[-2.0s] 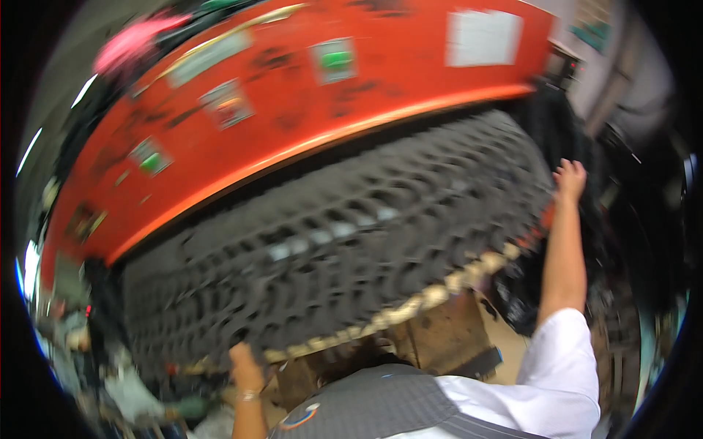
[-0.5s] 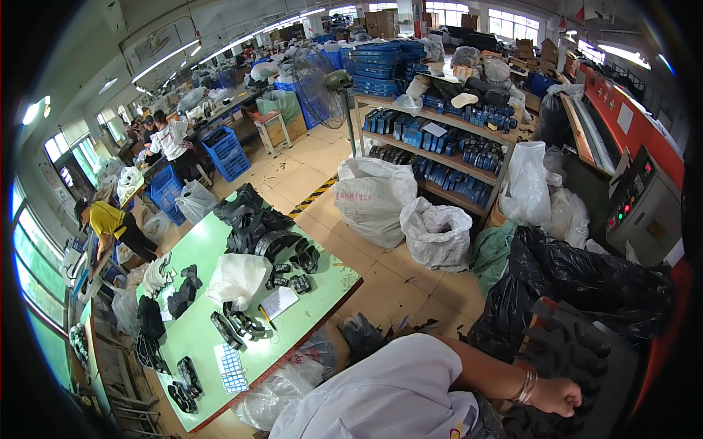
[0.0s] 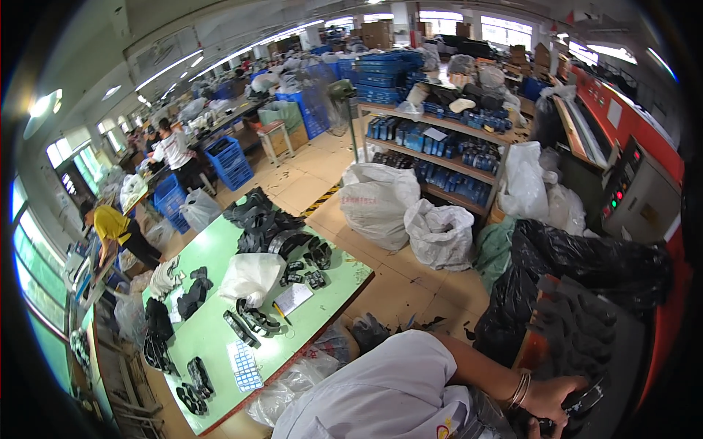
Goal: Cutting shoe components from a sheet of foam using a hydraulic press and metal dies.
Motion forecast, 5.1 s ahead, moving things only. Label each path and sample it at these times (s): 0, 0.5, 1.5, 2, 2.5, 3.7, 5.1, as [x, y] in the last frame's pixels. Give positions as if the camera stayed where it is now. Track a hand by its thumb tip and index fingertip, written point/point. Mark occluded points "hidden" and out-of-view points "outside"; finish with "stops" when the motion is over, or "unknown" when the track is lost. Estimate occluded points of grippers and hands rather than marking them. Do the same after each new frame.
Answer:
large grey foam sheet with cutouts: [582, 340] [582, 340] [582, 340] [582, 340] [582, 340] outside outside
left hand: [560, 421]/[588, 391] [606, 409]/[622, 392] [615, 397]/[616, 397] [597, 418]/[610, 411] unknown

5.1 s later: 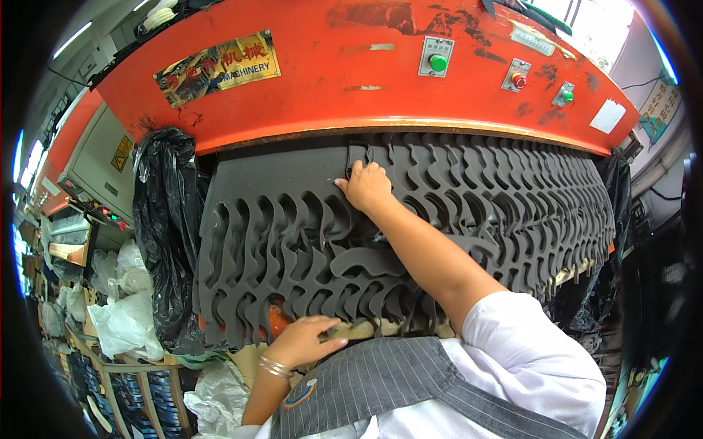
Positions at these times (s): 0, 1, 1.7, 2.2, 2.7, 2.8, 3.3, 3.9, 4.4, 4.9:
curved metal cutting die: [357, 159] [320, 238] [330, 183] [330, 177] hidden hidden hidden hidden hidden [344, 174]
large grey foam sheet with cutouts: [406, 225] [414, 226] [414, 226] [414, 226] [414, 226] [414, 226] [414, 226] [414, 226] [415, 208] [407, 227]
curved grey foam piece: hidden [275, 213] [325, 299] [325, 299] [325, 299] [325, 299] [325, 299] [349, 193] [344, 330] [344, 330]
left hand: [343, 338]/[331, 326] [274, 242]/[262, 203] [314, 211]/[301, 188] [322, 189]/[317, 165] [419, 122]/[417, 120] [461, 108]/[452, 112] [389, 129]/[376, 142] [347, 278]/[336, 269] [356, 269]/[337, 265] [361, 317]/[339, 310]
right hand: [339, 182]/[360, 169] [342, 302]/[343, 273] [329, 233]/[345, 195] [332, 223]/[339, 193] [567, 98]/[570, 102] [593, 106]/[596, 118] [573, 112]/[580, 107] [399, 230]/[382, 213] [423, 197]/[418, 168] [356, 176]/[359, 161]

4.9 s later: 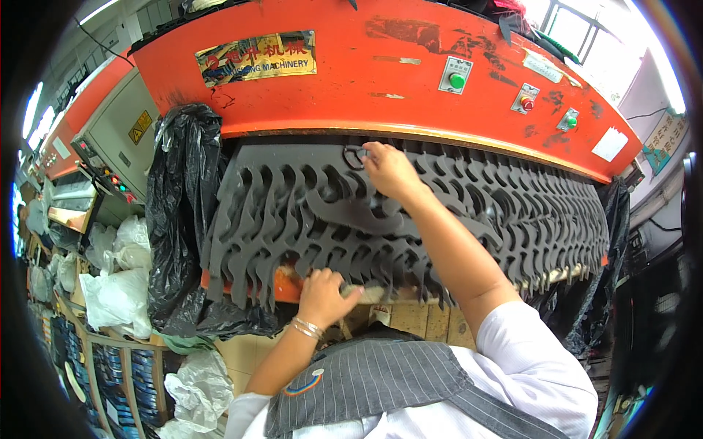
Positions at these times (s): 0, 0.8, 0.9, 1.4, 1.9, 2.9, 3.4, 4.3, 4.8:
curved metal cutting die: [356, 157] [335, 198] [345, 227] [344, 162] [333, 170] hidden hidden hidden hidden
large grey foam sheet with cutouts: [406, 219] [410, 235] [410, 235] [410, 235] [410, 235] [410, 235] [410, 235] [383, 183] [395, 183]
curved grey foam piece: hidden hidden hidden [347, 224] [346, 242] stops
left hand: [360, 292]/[339, 286] [331, 199]/[336, 184] [349, 233]/[340, 198] [319, 264]/[320, 229] [308, 194]/[303, 178] [426, 125]/[424, 125] [461, 119]/[447, 130] [376, 242]/[363, 244] [384, 234]/[370, 233]
right hand: [366, 159]/[370, 148] [349, 260]/[354, 217] [339, 297]/[335, 263] [329, 195]/[347, 192] [321, 212]/[344, 181] [566, 120]/[568, 123] [583, 122]/[589, 131] [382, 179]/[384, 153] [426, 190]/[417, 185]

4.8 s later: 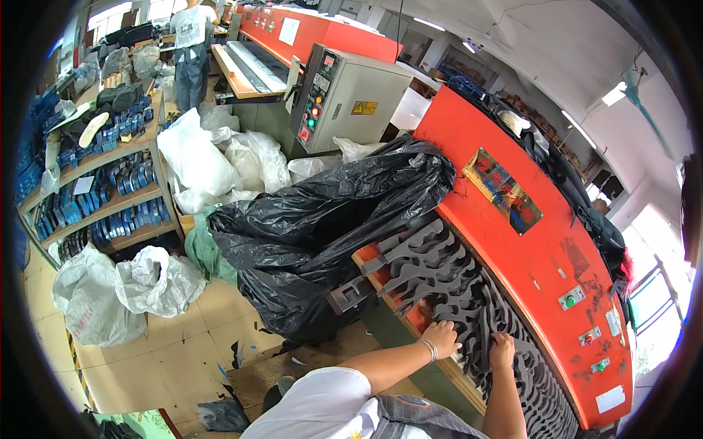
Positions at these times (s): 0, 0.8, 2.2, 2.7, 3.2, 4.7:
curved metal cutting die: hidden hidden [521, 355] [519, 408] [511, 421] [511, 421]
large grey foam sheet with cutouts: [478, 324] [489, 412] stops
curved grey foam piece: [503, 383] [503, 383] [503, 383] [503, 383] [490, 404] outside
curved grey foam piece: [461, 351] [461, 351] [461, 351] [461, 351] [468, 388] [535, 434]
curved grey foam piece: [406, 331] [406, 331] [406, 331] [406, 331] [343, 366] hidden
curved grey foam piece: hidden hidden hidden [476, 349] [441, 358] hidden
left hand: [459, 346]/[448, 339] [411, 394]/[404, 389] [520, 375]/[530, 337] [455, 361]/[478, 337] [411, 366]/[455, 351] [551, 422]/[558, 416]
right hand: [497, 341]/[494, 335] [468, 299]/[479, 304] [477, 394]/[488, 373] [500, 429]/[511, 425] [447, 410]/[474, 380] outside

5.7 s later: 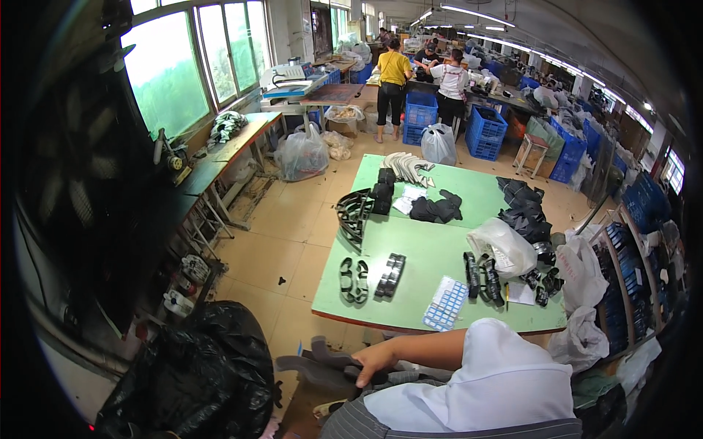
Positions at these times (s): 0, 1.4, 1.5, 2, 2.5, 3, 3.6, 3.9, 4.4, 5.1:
right hand: [360, 388]/[341, 383] [147, 396]/[126, 378] [141, 412]/[123, 395] unknown

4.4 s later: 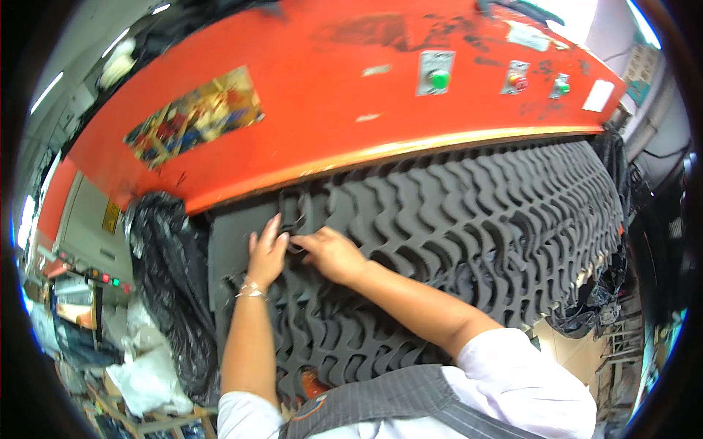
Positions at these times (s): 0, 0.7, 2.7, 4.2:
curved metal cutting die: [292, 217] hidden hidden [294, 252]
large grey foam sheet with cutouts: [412, 247] [412, 247] [392, 246] [374, 287]
left hand: [274, 239]/[267, 219] [442, 94]/[434, 105] [362, 380]/[359, 370] [307, 267]/[294, 259]
right hand: [299, 268]/[288, 242] [555, 74]/[554, 83] [378, 354]/[379, 345] [312, 249]/[314, 245]

